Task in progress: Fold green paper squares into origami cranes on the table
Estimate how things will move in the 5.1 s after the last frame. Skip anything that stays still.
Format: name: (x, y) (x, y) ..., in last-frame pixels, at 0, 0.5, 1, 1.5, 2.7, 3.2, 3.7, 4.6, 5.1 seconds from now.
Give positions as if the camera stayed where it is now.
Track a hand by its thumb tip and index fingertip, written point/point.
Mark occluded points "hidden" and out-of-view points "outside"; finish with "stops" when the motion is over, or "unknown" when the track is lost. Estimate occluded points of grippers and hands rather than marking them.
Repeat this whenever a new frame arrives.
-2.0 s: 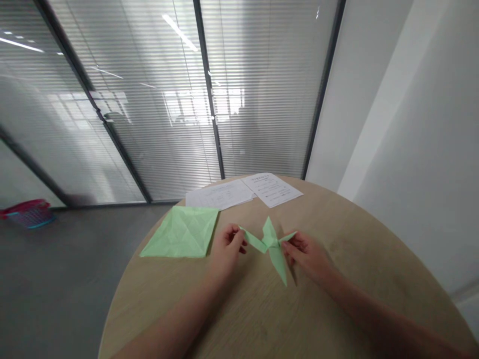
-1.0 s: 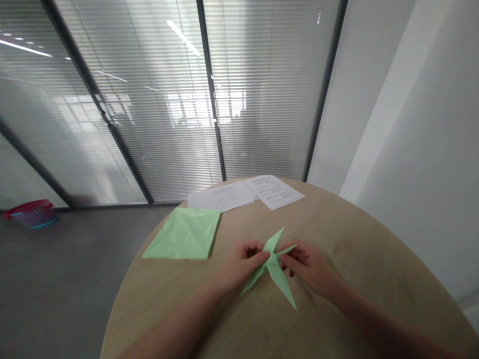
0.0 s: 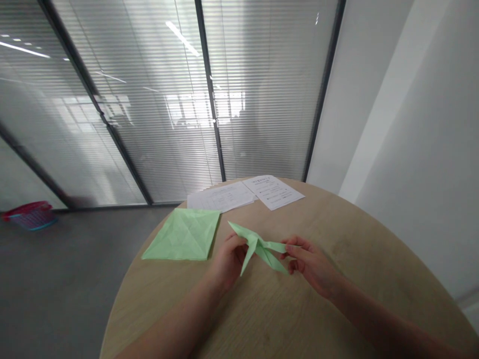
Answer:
green origami paper: (257, 245) (265, 255) (270, 276) (268, 272) (269, 250) (271, 247) (269, 253) (263, 250) (270, 251)
left hand: (248, 241)/(248, 238) (258, 238)/(251, 243) (268, 246)/(256, 253) (263, 241)/(256, 248) (244, 230)/(244, 230) (245, 248)/(259, 235) (249, 238)/(244, 254) (243, 233)/(237, 247) (253, 238)/(251, 250)
right hand: (284, 246)/(284, 251) (279, 249)/(274, 246) (274, 258)/(274, 261) (280, 251)/(278, 253) (291, 236)/(287, 237) (287, 237)/(285, 240) (287, 237)/(285, 239) (284, 246)/(286, 232) (288, 238)/(290, 238)

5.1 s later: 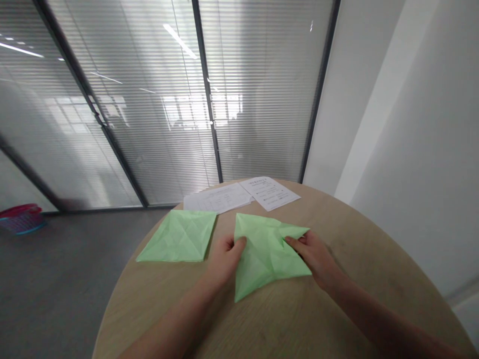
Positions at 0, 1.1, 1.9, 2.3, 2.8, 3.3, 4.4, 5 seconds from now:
green origami paper: (266, 251) (261, 250) (270, 284) (254, 285) (259, 284) (259, 284) (266, 268) (261, 256)
left hand: (249, 239)/(247, 251) (240, 230)/(244, 238) (267, 255)/(277, 240) (246, 240)/(241, 255) (245, 236)/(235, 252) (245, 235)/(236, 249) (259, 255)/(254, 237) (251, 254)/(243, 236)
right hand: (284, 238)/(286, 239) (284, 245)/(285, 251) (277, 265)/(278, 270) (278, 266)/(277, 273) (285, 254)/(283, 259) (281, 251)/(286, 256) (296, 265)/(283, 258) (278, 259)/(277, 240)

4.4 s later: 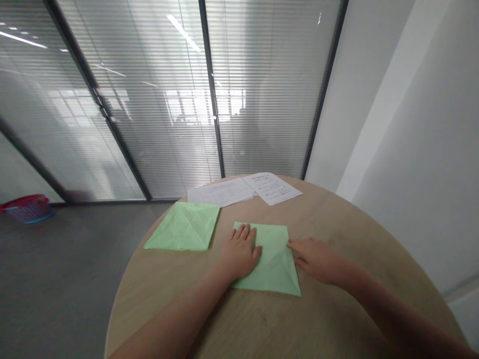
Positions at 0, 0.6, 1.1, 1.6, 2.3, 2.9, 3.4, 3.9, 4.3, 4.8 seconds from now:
green origami paper: (266, 259) (265, 276) outside outside (268, 315) (184, 230) (187, 229) (197, 234) (195, 231) (178, 229)
left hand: (260, 246)/(255, 230) (253, 245)/(245, 229) (235, 259)/(231, 244) (227, 257)/(232, 253) (217, 243)/(212, 224) (153, 221)/(157, 208) (161, 220)/(164, 210) (201, 221)/(204, 214) (209, 227)/(205, 212) (201, 220)/(201, 223)
right hand: (296, 257)/(283, 250) (278, 252)/(278, 233) (289, 254)/(282, 243) unknown

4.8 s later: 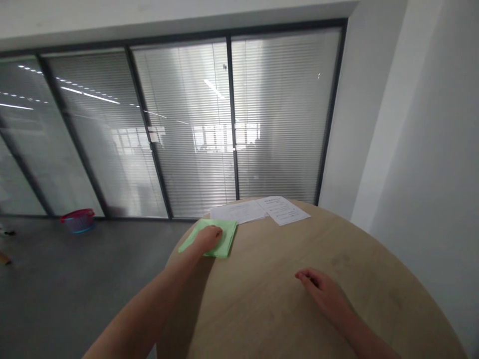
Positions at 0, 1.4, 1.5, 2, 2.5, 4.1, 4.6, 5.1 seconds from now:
left hand: (222, 233)/(222, 237) (267, 242)/(269, 243) (267, 243)/(269, 243) stops
right hand: (300, 274)/(297, 283) (285, 238)/(283, 235) (284, 238)/(280, 235) (284, 240)/(279, 236) (284, 240)/(279, 235) (287, 241)/(283, 238) stops

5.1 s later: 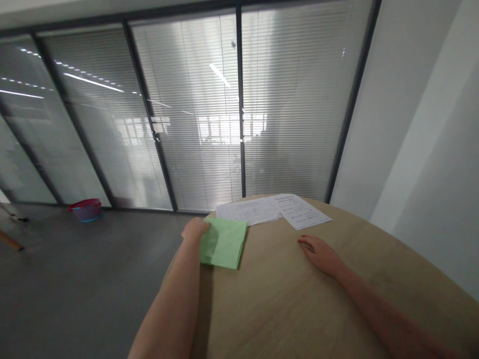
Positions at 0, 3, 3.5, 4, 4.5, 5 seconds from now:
green origami paper: (222, 241) (301, 279) (301, 278) (300, 275) (300, 281) (308, 259)
left hand: (210, 224)/(205, 222) (269, 256)/(270, 235) (269, 257)/(272, 242) (269, 254)/(269, 236) (272, 257)/(270, 232) (286, 250)/(285, 251)

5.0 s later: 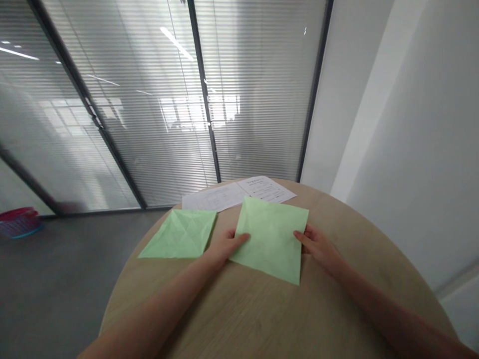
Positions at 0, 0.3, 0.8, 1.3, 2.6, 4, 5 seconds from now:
green origami paper: (270, 237) (268, 237) (268, 236) (269, 255) (273, 260) (267, 246) (259, 273)
left hand: (251, 232)/(252, 234) (246, 228)/(248, 238) (246, 230)/(248, 228) (232, 233)/(238, 232) (260, 275)/(255, 242) (249, 236)/(250, 235) (258, 253)/(246, 263)
right hand: (292, 231)/(288, 229) (288, 237)/(283, 231) (288, 235)/(282, 231) (292, 243)/(284, 242) (288, 256)/(282, 239) (288, 247)/(289, 248) (284, 256)/(278, 251)

